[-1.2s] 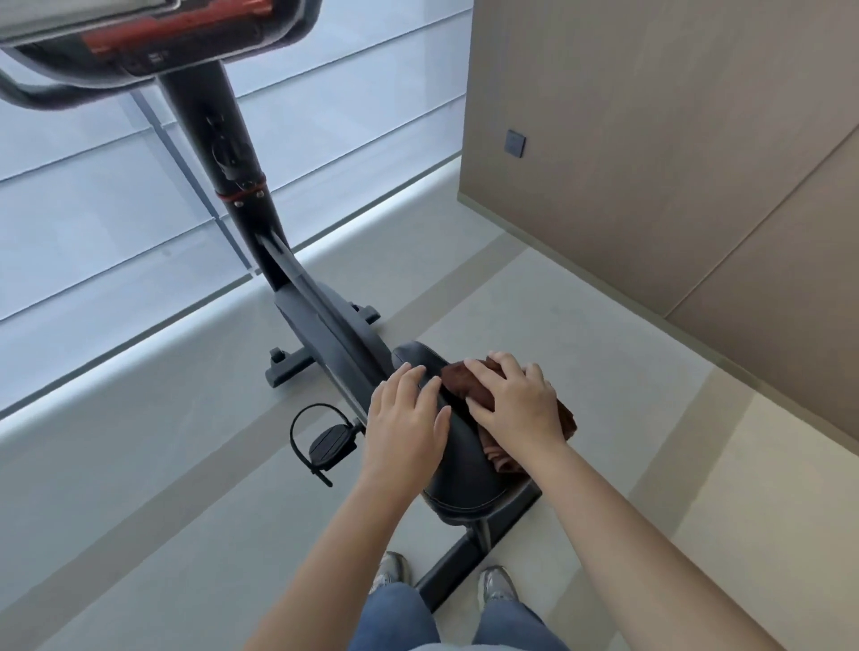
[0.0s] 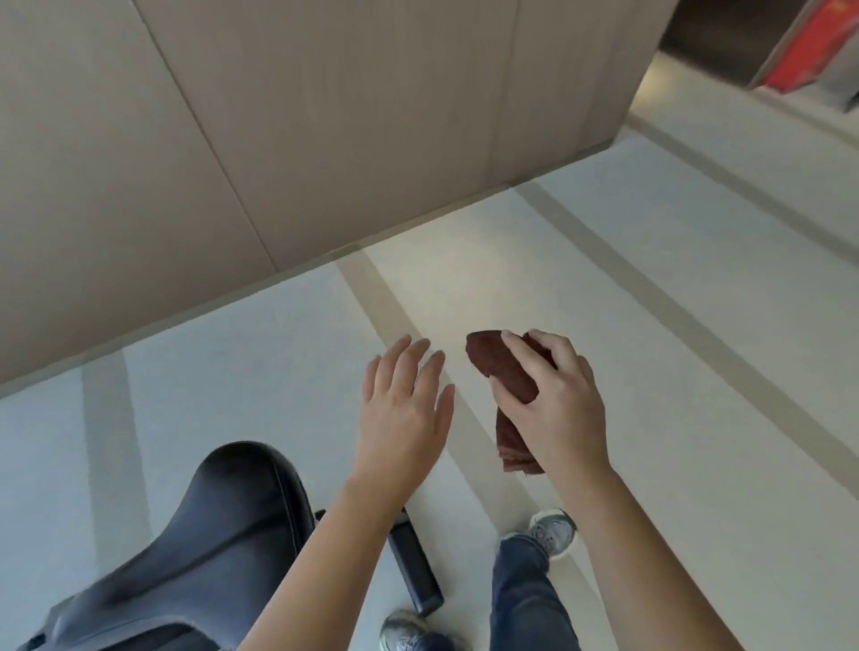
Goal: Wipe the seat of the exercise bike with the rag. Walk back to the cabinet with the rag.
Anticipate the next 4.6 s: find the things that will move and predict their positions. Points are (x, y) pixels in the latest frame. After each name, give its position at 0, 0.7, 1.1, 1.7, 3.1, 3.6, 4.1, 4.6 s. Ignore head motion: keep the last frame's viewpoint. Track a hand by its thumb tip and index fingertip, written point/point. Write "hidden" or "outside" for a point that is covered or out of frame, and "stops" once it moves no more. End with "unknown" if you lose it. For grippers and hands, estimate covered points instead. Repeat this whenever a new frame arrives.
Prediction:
brown folded rag: (513, 395) outside outside outside outside outside outside outside
left hand: (440, 387)/(431, 359) (818, 273)/(826, 245) outside outside outside outside outside outside
right hand: (494, 377)/(504, 334) outside outside outside outside outside outside outside

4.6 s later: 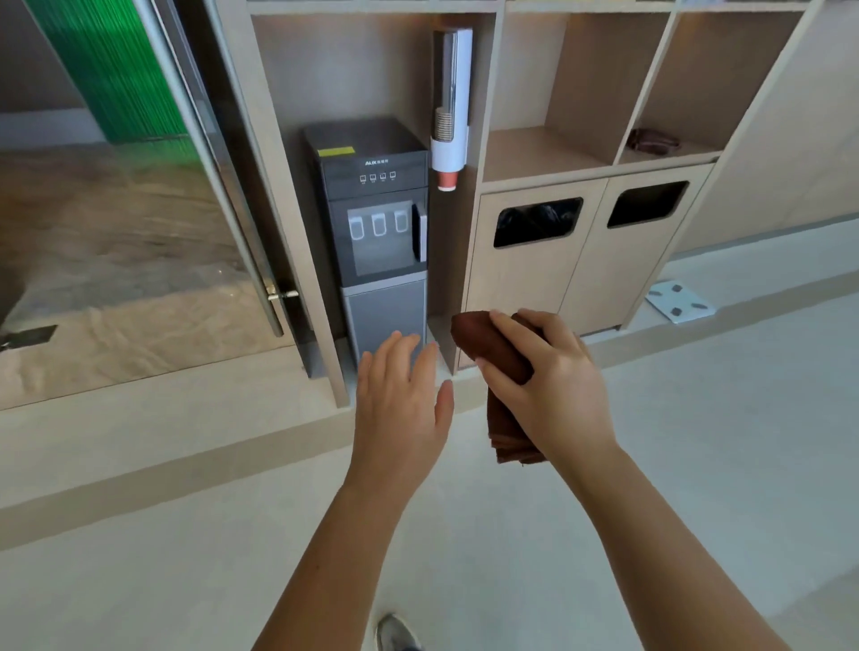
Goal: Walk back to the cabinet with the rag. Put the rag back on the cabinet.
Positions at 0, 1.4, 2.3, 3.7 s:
brown folded rag: (505, 381) (437, 30) (412, 2) outside
left hand: (445, 382)/(427, 345) (406, 32)/(399, 11) outside outside
right hand: (480, 357)/(492, 310) (428, 14)/outside outside outside

